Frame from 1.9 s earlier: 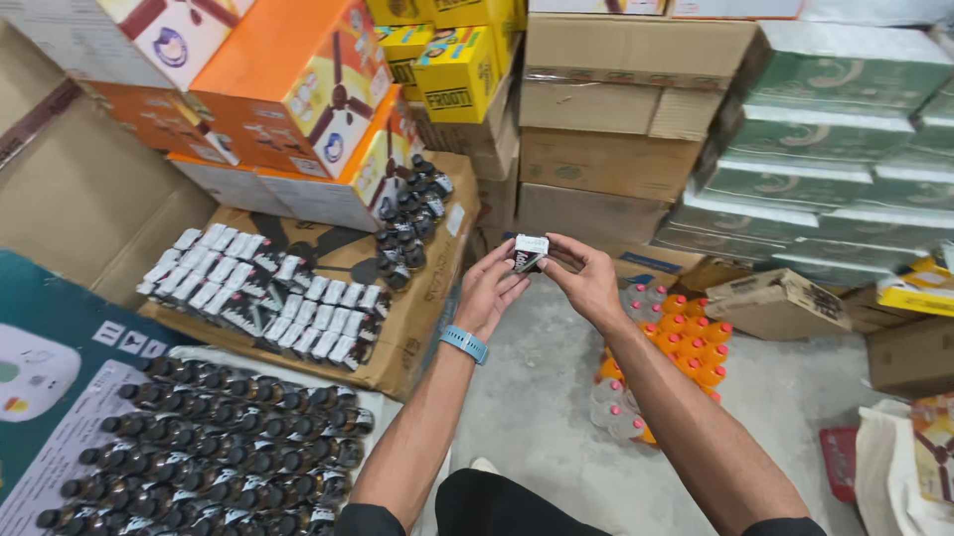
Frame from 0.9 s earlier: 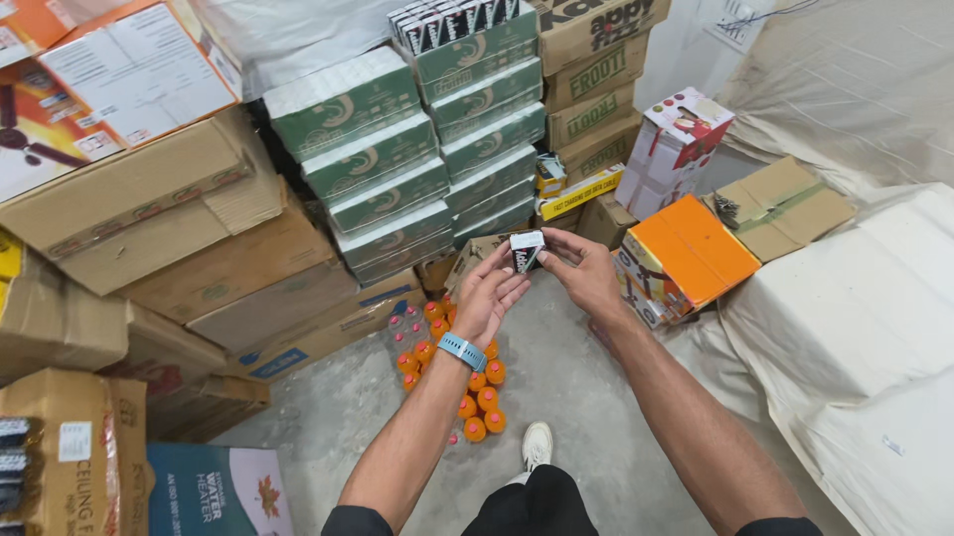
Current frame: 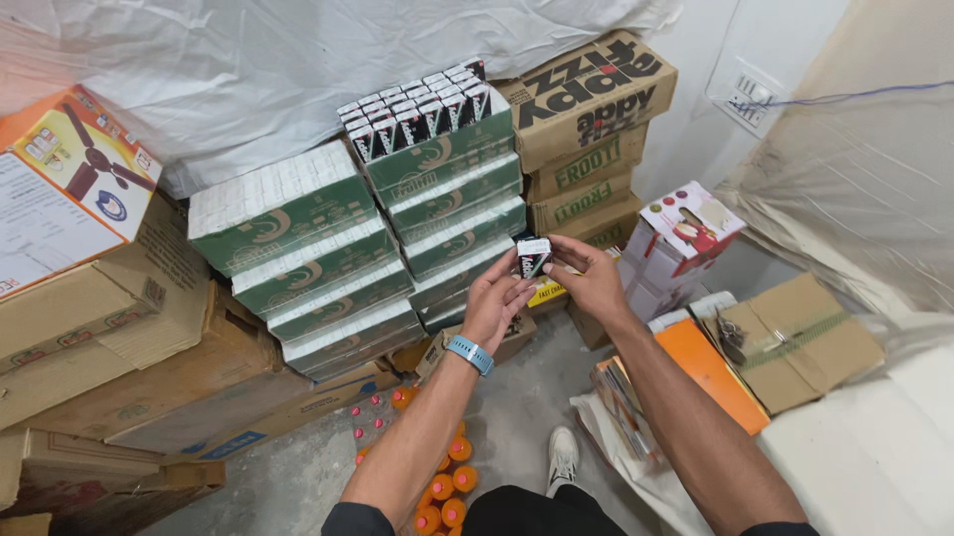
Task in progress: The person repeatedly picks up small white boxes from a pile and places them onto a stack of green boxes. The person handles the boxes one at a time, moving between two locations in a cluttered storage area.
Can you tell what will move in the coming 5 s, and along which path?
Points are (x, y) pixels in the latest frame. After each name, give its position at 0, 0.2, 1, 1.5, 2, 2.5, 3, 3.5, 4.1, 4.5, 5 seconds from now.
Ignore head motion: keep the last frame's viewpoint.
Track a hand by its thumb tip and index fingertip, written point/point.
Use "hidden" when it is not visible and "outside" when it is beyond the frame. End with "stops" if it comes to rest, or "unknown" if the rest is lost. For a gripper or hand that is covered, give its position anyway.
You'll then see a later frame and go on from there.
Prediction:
small black-and-white drink carton: (534, 258) (530, 207) (507, 88) (486, 71) (483, 70) stops
left hand: (517, 279)/(516, 247) (516, 230)/(510, 203) (514, 123)/(498, 109) (519, 63)/(489, 72) (526, 63)/(490, 71) (525, 65)/(486, 68) (521, 83)/(504, 67) (468, 174)/(458, 134) (446, 263)/(435, 225) (439, 348)/(427, 317) outside/(298, 535)
right hand: (544, 269)/(551, 233) (539, 220)/(544, 188) (512, 105)/(520, 80) (496, 94)/(498, 72) (492, 91)/(490, 71) (487, 94)/(485, 80) (504, 86)/(500, 72) (495, 135)/(491, 119) (486, 229)/(485, 202) (498, 315)/(483, 278) (399, 475)/(369, 437)

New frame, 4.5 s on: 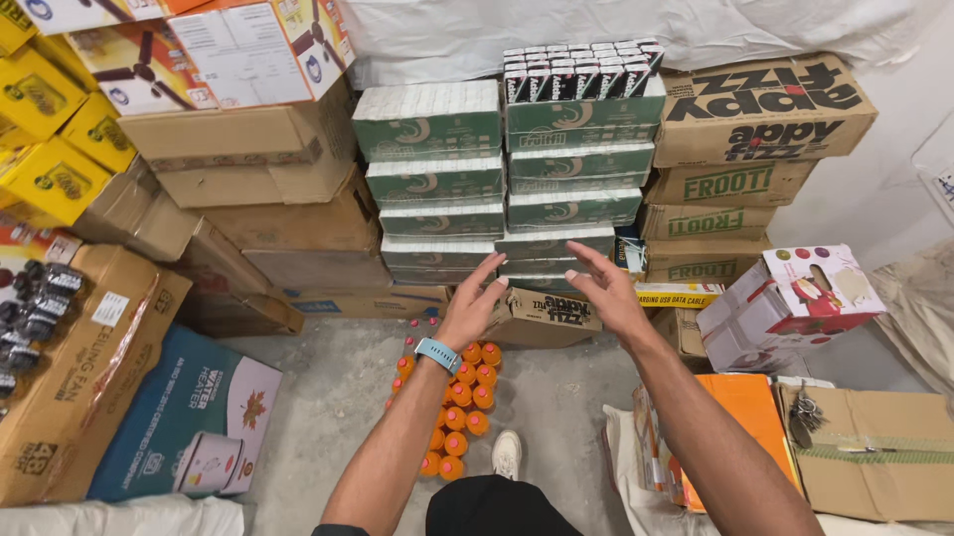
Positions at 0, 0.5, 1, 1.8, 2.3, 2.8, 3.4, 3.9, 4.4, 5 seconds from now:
small black-and-white drink carton: hidden hidden outside outside outside outside outside outside outside (34, 385)
left hand: (503, 281)/(505, 253) (354, 415)/(343, 364) outside/(71, 503) outside outside outside outside outside outside outside/(16, 391)
right hand: (567, 277)/(569, 241) (429, 362)/(420, 322) (178, 456)/(167, 419) outside outside outside outside outside outside (32, 400)/(37, 367)

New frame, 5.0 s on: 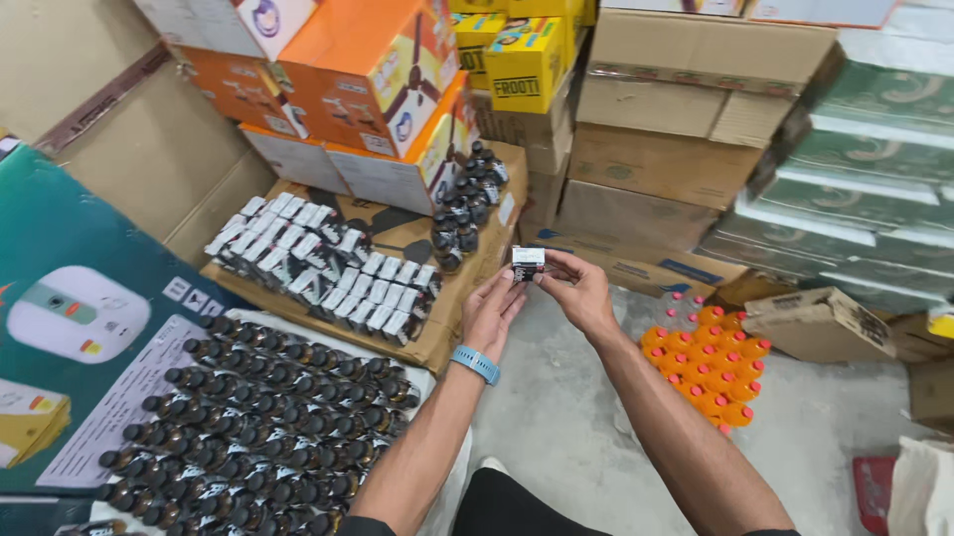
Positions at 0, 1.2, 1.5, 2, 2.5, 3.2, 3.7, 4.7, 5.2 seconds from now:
small black-and-white drink carton: (528, 265) outside outside outside outside outside outside outside outside
left hand: (512, 270)/(513, 266) outside outside outside outside outside outside outside outside
right hand: (536, 280)/(541, 249) outside outside outside outside outside outside outside outside

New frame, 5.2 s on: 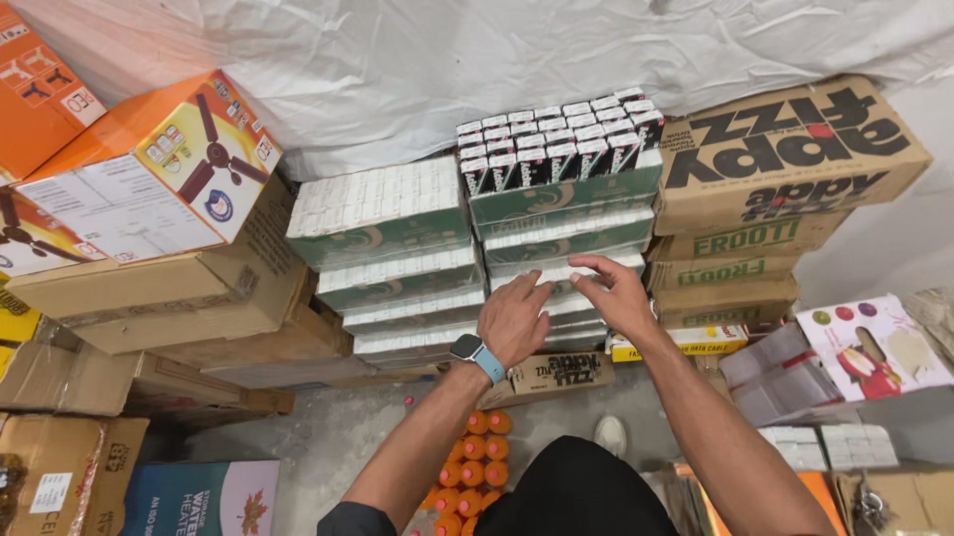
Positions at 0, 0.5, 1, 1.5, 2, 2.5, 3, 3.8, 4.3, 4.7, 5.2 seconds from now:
left hand: (544, 313)/(552, 284) (503, 396)/(509, 366) outside/(496, 518) outside outside outside outside outside outside outside outside
right hand: (573, 277)/(567, 260) (542, 373)/(534, 349) (533, 521)/(516, 492) outside outside outside outside outside outside outside outside

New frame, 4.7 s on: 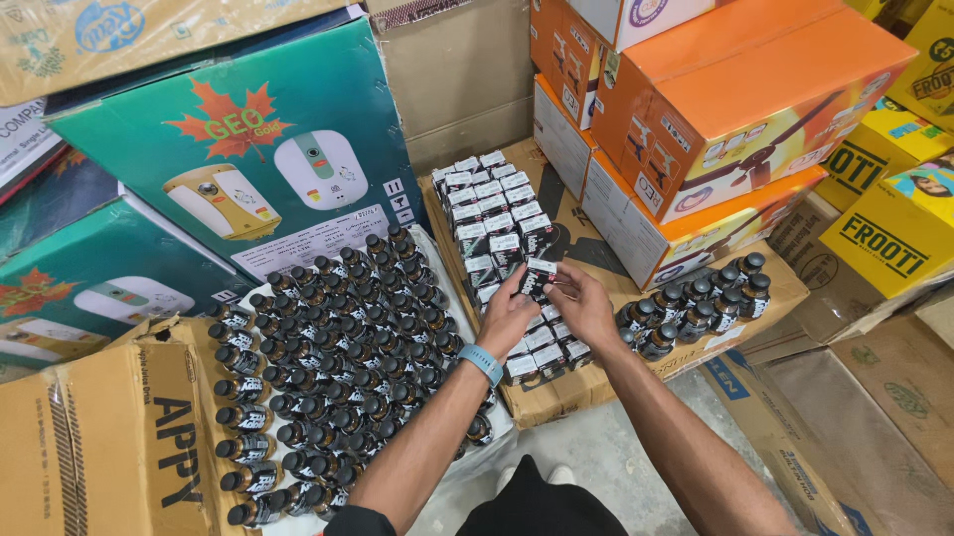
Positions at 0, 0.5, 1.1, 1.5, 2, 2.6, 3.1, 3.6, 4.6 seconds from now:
small black-and-white drink carton: (538, 277) (548, 299) (563, 389) (622, 502) outside outside outside hidden hidden
left hand: (537, 311)/(525, 266) (538, 329)/(530, 288) (548, 389)/(555, 367) (609, 498)/(620, 473) outside outside outside unknown
right hand: (547, 294)/(557, 265) (555, 314)/(566, 283) (567, 407)/(590, 377) (620, 530)/(655, 506) outside outside unknown

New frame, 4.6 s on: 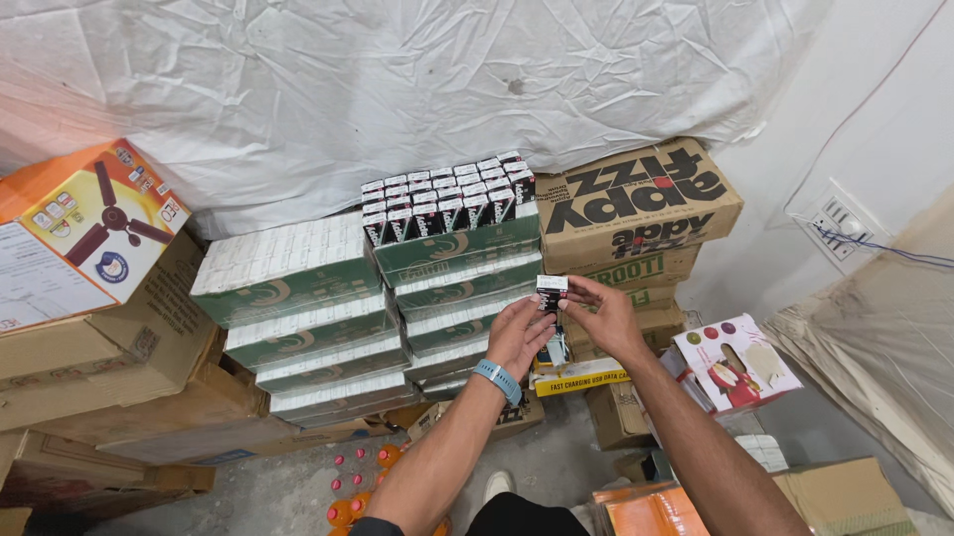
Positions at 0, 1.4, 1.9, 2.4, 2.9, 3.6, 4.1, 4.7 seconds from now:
small black-and-white drink carton: (552, 292) (531, 200) (528, 198) (528, 198) (528, 198) (528, 198) (528, 198) hidden
left hand: (538, 294)/(538, 299) (538, 228)/(535, 220) (517, 268)/(517, 256) (469, 320)/(459, 300) (397, 448)/(404, 422) outside outside outside
right hand: (562, 305)/(567, 275) (543, 213)/(543, 195) (552, 239)/(548, 223) (522, 281)/(516, 266) (457, 406)/(456, 378) outside outside outside

